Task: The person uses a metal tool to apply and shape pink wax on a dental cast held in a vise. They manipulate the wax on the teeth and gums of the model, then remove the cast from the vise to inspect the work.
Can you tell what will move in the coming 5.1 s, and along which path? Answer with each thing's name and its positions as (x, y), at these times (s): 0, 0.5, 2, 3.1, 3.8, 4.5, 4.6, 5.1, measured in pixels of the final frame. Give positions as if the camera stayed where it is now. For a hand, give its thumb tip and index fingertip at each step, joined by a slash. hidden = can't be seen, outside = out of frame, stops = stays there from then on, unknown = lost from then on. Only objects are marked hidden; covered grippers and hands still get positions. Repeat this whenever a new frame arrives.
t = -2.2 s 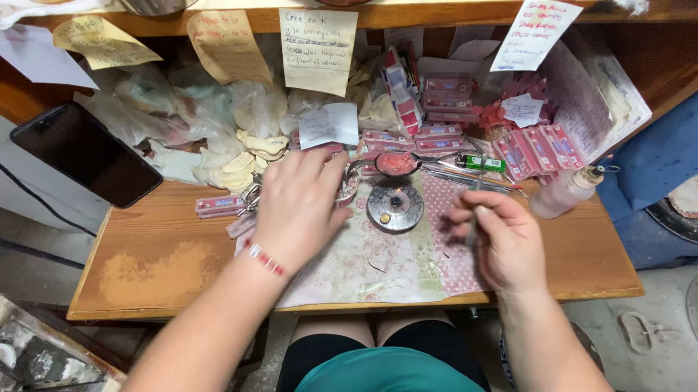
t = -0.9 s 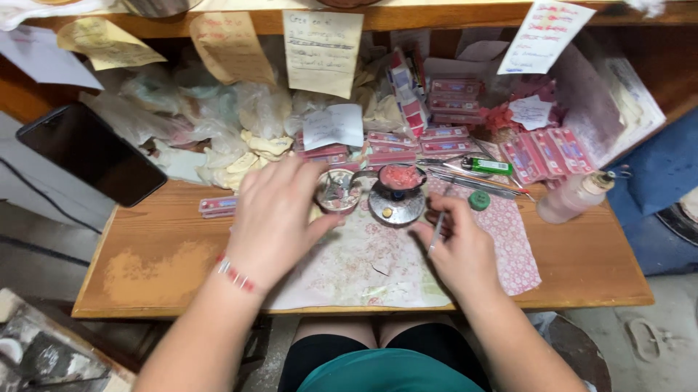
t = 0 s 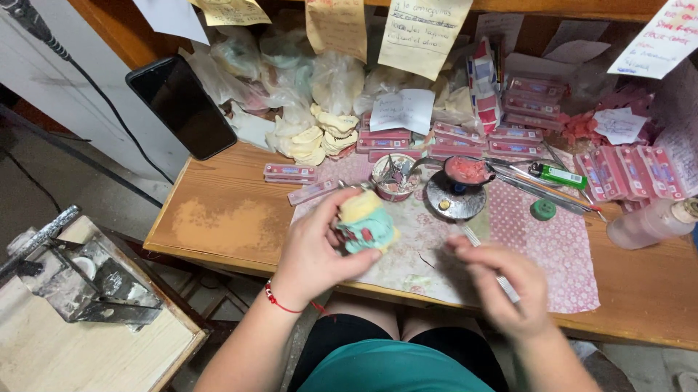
teal dental cast on hinged metal articulator: (364, 221) (401, 242) (403, 251) (390, 235) (405, 236) (398, 239) stops
thin metal wax carving tool: (491, 265) (453, 262) (455, 260) (500, 263) (512, 221) (504, 221) (506, 227) (454, 264)
left hand: (374, 256)/(361, 195) (406, 280)/(398, 203) (403, 248)/(420, 216) (398, 225)/(399, 191) (412, 217)/(423, 185) (409, 217)/(416, 191) (408, 217)/(416, 192) (395, 227)/(412, 196)
right hand: (473, 266)/(460, 254) (418, 276)/(444, 259) (418, 276)/(449, 259) (476, 258)/(471, 230) (506, 214)/(497, 201) (499, 221)/(489, 200) (497, 226)/(485, 205) (426, 248)/(442, 251)

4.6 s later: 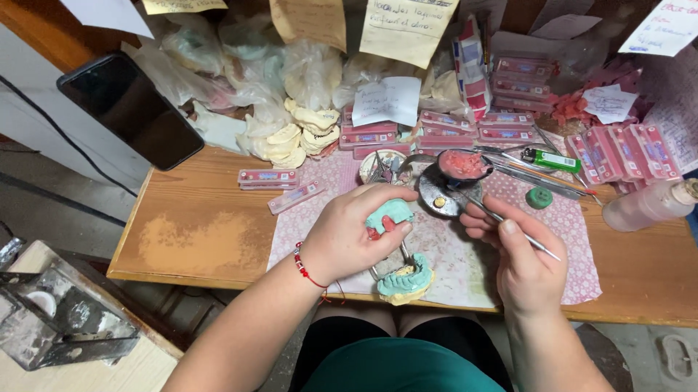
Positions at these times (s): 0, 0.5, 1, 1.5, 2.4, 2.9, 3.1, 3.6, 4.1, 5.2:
thin metal wax carving tool: (510, 225) (464, 278) (462, 275) (450, 286) (435, 292) (435, 286) (430, 289) (442, 283) (441, 268) (394, 250)
left hand: (406, 225)/(413, 197) (392, 235)/(408, 201) (392, 233)/(408, 200) (393, 231)/(405, 200) (395, 231)/(405, 203) (395, 227)/(403, 200) (401, 223)/(404, 200) (394, 225)/(404, 198) stops
right hand: (501, 225)/(485, 201) (431, 261)/(449, 264) (424, 258)/(442, 263) (414, 266)/(431, 273) (402, 262)/(419, 269) (403, 257)/(424, 268) (397, 262)/(419, 269) (406, 257)/(429, 267) (413, 278)/(405, 242) (379, 226)/(377, 223)

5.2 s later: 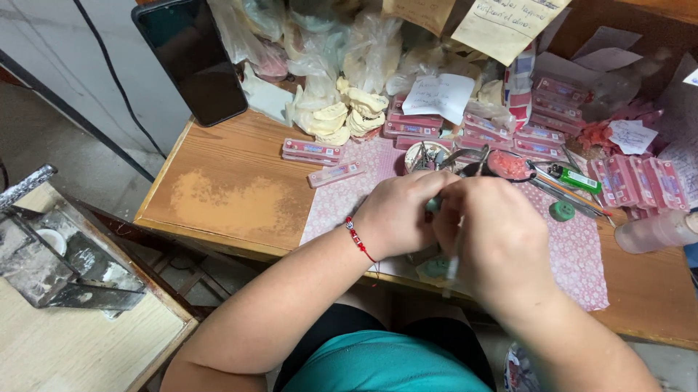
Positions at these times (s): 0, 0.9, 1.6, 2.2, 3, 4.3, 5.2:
thin metal wax carving tool: (464, 226) (483, 231) (569, 192) (628, 211) (616, 184) (545, 257) (550, 208)
left hand: (449, 213)/(463, 188) (452, 214)/(459, 193) (456, 210)/(459, 185) (459, 230)/(460, 187) (447, 243)/(457, 184) (458, 225)/(465, 185) (440, 192)/(445, 164)
right hand: (450, 203)/(451, 199) (461, 212)/(474, 224) (511, 179)/(564, 176) (584, 178)/(626, 169) (581, 152)/(604, 144) (520, 244)/(505, 222) (535, 197)/(527, 188)

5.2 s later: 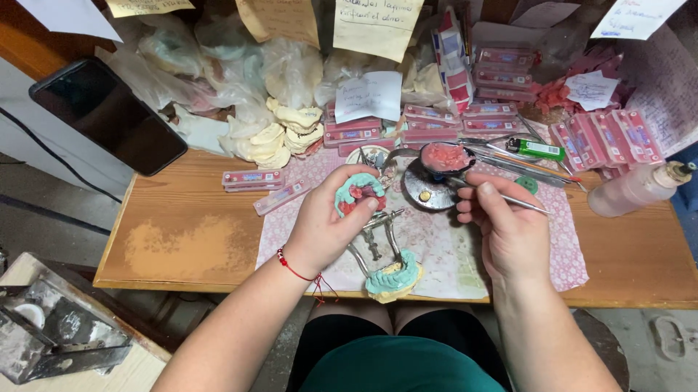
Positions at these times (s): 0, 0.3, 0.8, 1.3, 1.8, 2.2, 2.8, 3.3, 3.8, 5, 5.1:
teal dental cast on hinged metal articulator: (377, 234) (378, 237) (381, 244) (397, 242) (403, 240) (402, 240) (397, 240) (394, 243) stops
thin metal wax carving tool: (497, 195) (492, 202) (477, 237) (496, 196) (500, 196) (498, 195) (506, 198) (512, 201) (523, 197) (506, 197) (498, 193)
left hand: (374, 204)/(374, 174) (375, 207)/(375, 175) (381, 223)/(386, 189) (389, 228)/(404, 188) (396, 229)/(403, 189) (395, 229)/(402, 190) (390, 221)/(397, 186) (387, 226)/(396, 192) stops
right hand: (479, 187)/(471, 178) (494, 190)/(476, 192) (457, 237)/(445, 220) (495, 185)/(481, 183) (502, 186)/(487, 183) (503, 186)/(488, 186) (506, 189)/(492, 187) (510, 189)/(497, 187) (526, 192)/(513, 187) (510, 190)/(492, 191) (506, 185)/(487, 183)

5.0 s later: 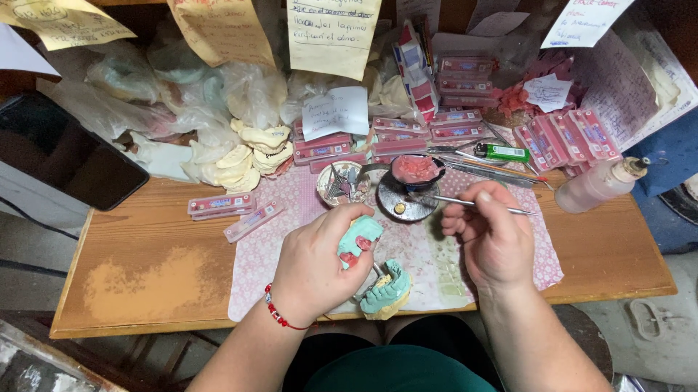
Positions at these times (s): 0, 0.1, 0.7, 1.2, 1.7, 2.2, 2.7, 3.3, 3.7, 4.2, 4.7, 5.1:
teal dental cast on hinged metal articulator: (372, 266) (372, 266) (372, 265) (372, 260) (382, 259) stops
thin metal wax carving tool: (479, 205) (471, 201) (475, 198) (477, 200) (488, 197) (493, 200) (498, 202) (488, 202) (496, 200) (492, 199) (504, 202) (489, 201)
left hand: (363, 248)/(371, 212) (363, 247)/(371, 212) (363, 245)/(371, 211) (365, 241)/(368, 205) (374, 242)/(379, 206) (374, 238)/(377, 204) (372, 240)/(376, 205) stops
right hand: (482, 197)/(465, 199) (478, 192)/(460, 192) (479, 194)/(463, 188) (481, 194)/(465, 189) (495, 193)/(480, 188) (493, 193)/(479, 188) (497, 197)/(485, 190) (489, 204)/(478, 193) (493, 198)/(483, 185) (487, 196)/(479, 185) (507, 193)/(489, 190) (490, 193)/(474, 191)

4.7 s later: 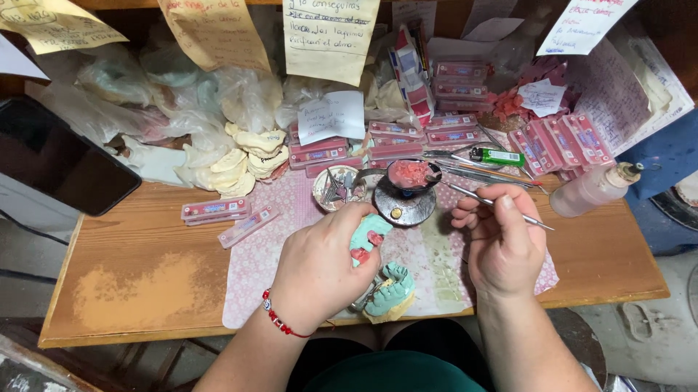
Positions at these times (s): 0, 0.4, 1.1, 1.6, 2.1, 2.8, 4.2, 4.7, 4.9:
thin metal wax carving tool: (499, 207) (485, 206) (477, 205) (478, 208) (463, 240) (433, 268) (482, 202) (480, 230) (449, 251)
right hand: (503, 198)/(485, 195) (486, 198)/(470, 196) (485, 199)/(469, 197) (486, 201)/(470, 199) (472, 246)/(456, 232) (437, 282)/(423, 266) (493, 195)/(472, 192) (490, 231)/(465, 220) (458, 263)/(443, 245)

